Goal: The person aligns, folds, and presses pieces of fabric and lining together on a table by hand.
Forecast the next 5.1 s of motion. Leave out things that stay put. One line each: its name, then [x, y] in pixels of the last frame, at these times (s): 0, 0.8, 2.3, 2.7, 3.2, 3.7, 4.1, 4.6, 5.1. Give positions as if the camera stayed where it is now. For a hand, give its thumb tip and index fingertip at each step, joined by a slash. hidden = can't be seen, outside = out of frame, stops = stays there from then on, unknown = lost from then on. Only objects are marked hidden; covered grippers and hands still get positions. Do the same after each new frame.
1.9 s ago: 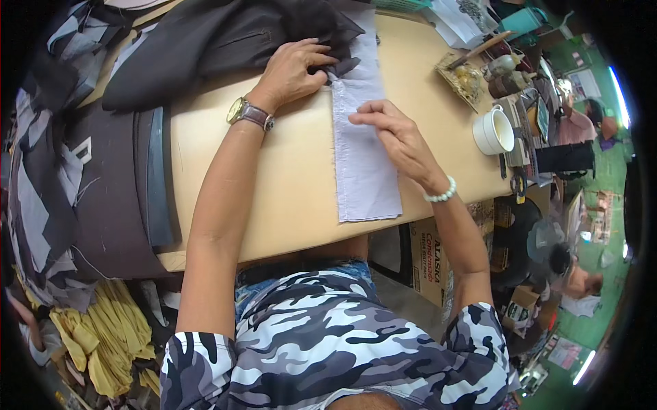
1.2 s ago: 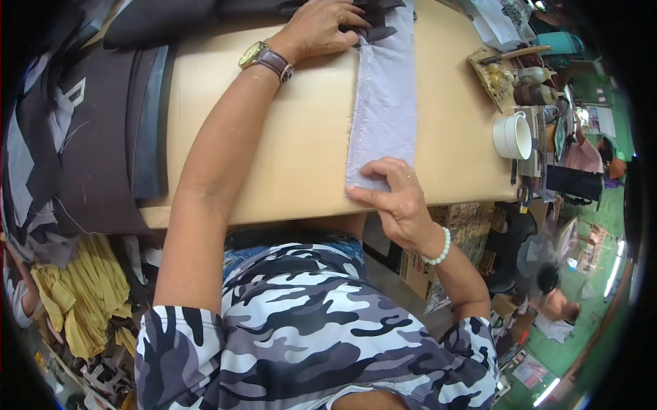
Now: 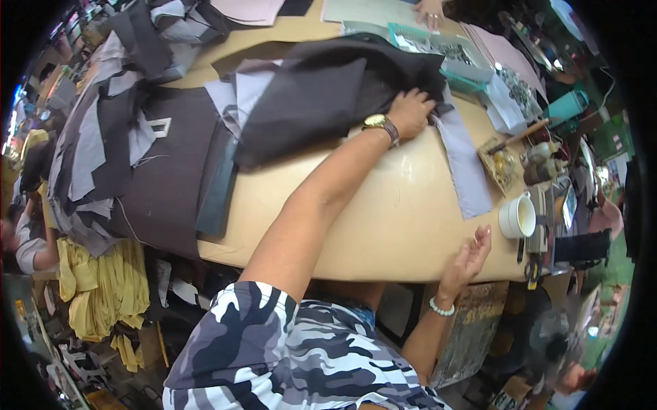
dark brown zippered fabric piece with lavender lining strips: [344, 92] [354, 81] [341, 77] [345, 89] [374, 83] [353, 93] [375, 93] [370, 95] [370, 95]
left hand: [423, 119]/[432, 102] [337, 49]/[350, 50] [268, 129]/[261, 103] [255, 160]/[283, 163] [319, 91]/[308, 84] [324, 137]/[324, 131] [332, 136]/[342, 115] [312, 173]/[329, 122] [316, 171]/[331, 120]
right hand: [465, 249]/[485, 228] [410, 198]/[425, 169] [288, 148]/[342, 116] [323, 195]/[354, 152] [349, 225]/[381, 190] [325, 230]/[346, 192] [324, 263]/[333, 227] [508, 220]/[525, 222] [528, 247]/[525, 237]

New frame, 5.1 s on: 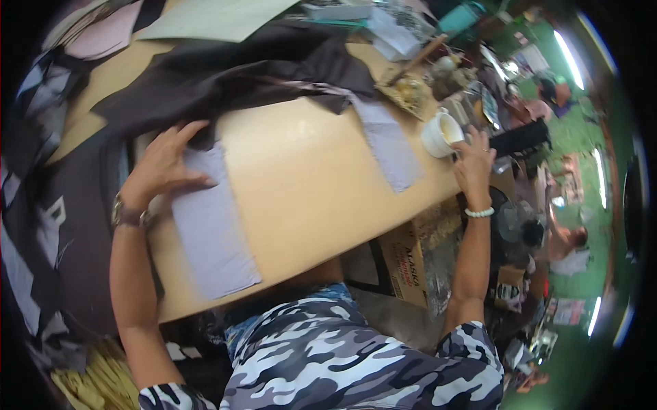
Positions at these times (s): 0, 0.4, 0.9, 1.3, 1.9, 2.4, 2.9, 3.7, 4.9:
left hand: [210, 185]/[203, 123] [211, 155]/[210, 122] [219, 176]/[213, 124] [219, 175]/[214, 121] [212, 183]/[213, 120] [211, 181]/[212, 119] [212, 177]/[209, 114] [212, 179]/[212, 115] [362, 101]/[363, 85]
right hand: [462, 158]/[454, 150] [280, 156]/[242, 147] [254, 154]/[224, 144] [256, 148]/[223, 145] [254, 169]/[226, 168] [280, 256]/[255, 262] [289, 275]/[262, 271] [287, 271]/[266, 265] [399, 186]/[423, 163]

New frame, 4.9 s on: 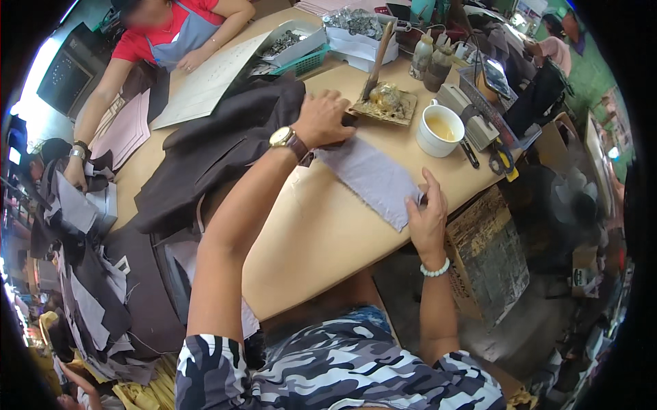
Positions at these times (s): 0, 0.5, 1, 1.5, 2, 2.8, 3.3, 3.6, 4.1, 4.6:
dark brown zippered fabric piece with lavender lining strips: [236, 138] [234, 143] [243, 141] [297, 70] [250, 121] [259, 122] stops
left hand: [348, 126]/[346, 110] [292, 111]/[290, 86] [312, 123]/[303, 106] unknown
right hand: [410, 200]/[428, 169] [421, 209]/[448, 179] [414, 245]/[442, 218] [417, 185]/[488, 127] [274, 306]/[250, 295] [431, 145]/[452, 128] [475, 146]/[463, 141] [308, 203]/[276, 200] [260, 189]/[236, 194] [266, 192]/[242, 196]

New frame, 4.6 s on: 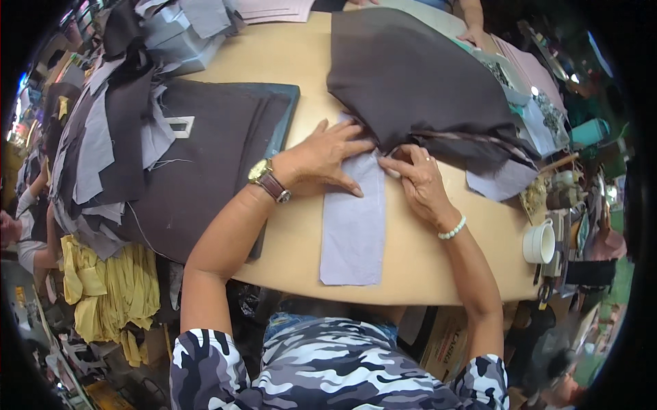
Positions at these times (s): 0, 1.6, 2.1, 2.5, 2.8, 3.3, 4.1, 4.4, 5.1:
dark brown zippered fabric piece with lavender lining strips: [416, 92] [416, 92] [416, 92] [416, 92] [416, 92] [420, 88] [399, 99] [405, 91] [405, 94]
left hand: [355, 195]/[369, 146] [349, 187]/[362, 135] [348, 189]/[361, 137] [349, 184]/[364, 132] [359, 177]/[365, 127] [350, 125]/[344, 117] [440, 190]/[431, 176] [444, 180]/[441, 159] [442, 178]/[433, 161]
right hand: [406, 174]/[383, 159] [391, 184]/[376, 176] [389, 253]/[374, 241] [386, 299]/[368, 284] [391, 284]/[379, 265] [521, 187]/[541, 160] [507, 206]/[540, 200] [475, 216]/[504, 192] [467, 210]/[511, 186]

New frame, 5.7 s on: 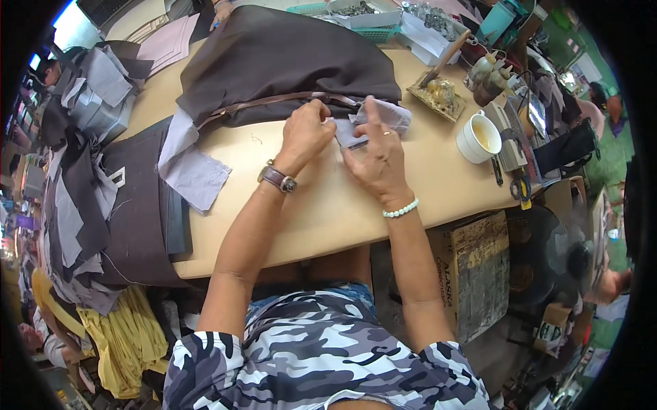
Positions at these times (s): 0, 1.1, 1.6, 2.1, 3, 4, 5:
dark brown zippered fabric piece with lavender lining strips: [287, 72] [305, 81] [308, 78] [283, 84] stops
left hand: [329, 122]/[322, 113] [360, 144]/[355, 160] [367, 117]/[355, 115] [372, 113]/[373, 101] [350, 124]/[361, 101] [339, 105]/[362, 98] [340, 103]/[359, 96]
right hand: [352, 147]/[377, 95] [440, 233]/[475, 190] [416, 234]/[434, 199] [468, 148]/[486, 138] [388, 137]/[369, 116] [382, 129]/[362, 120] [381, 210]/[359, 199]

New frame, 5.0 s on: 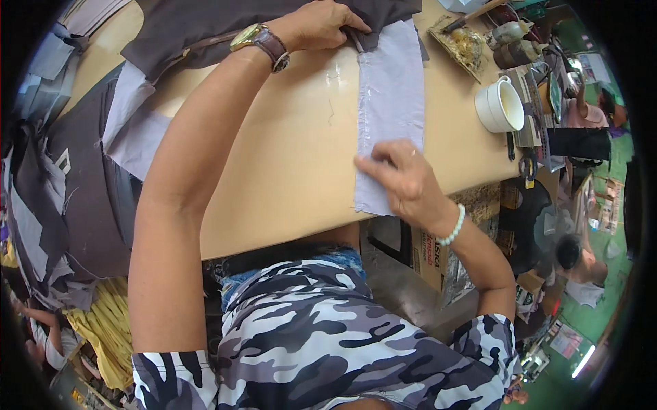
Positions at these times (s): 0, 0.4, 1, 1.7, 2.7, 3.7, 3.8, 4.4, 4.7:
dark brown zippered fabric piece with lavender lining strips: [251, 18] [251, 18] [251, 18] [260, 4] hidden [68, 70] stops
left hand: [340, 34]/[365, 29] [343, 32]/[366, 27] [342, 33]/[365, 27] [343, 41]/[382, 12] unknown
right hand: [388, 174]/[363, 159] [392, 129]/[371, 111] [389, 160]/[370, 133] [388, 213]/[376, 190] [293, 195]/[287, 159] [300, 191]/[294, 153] [303, 190]/[297, 151] [320, 184]/[323, 147] [312, 183]/[321, 147]

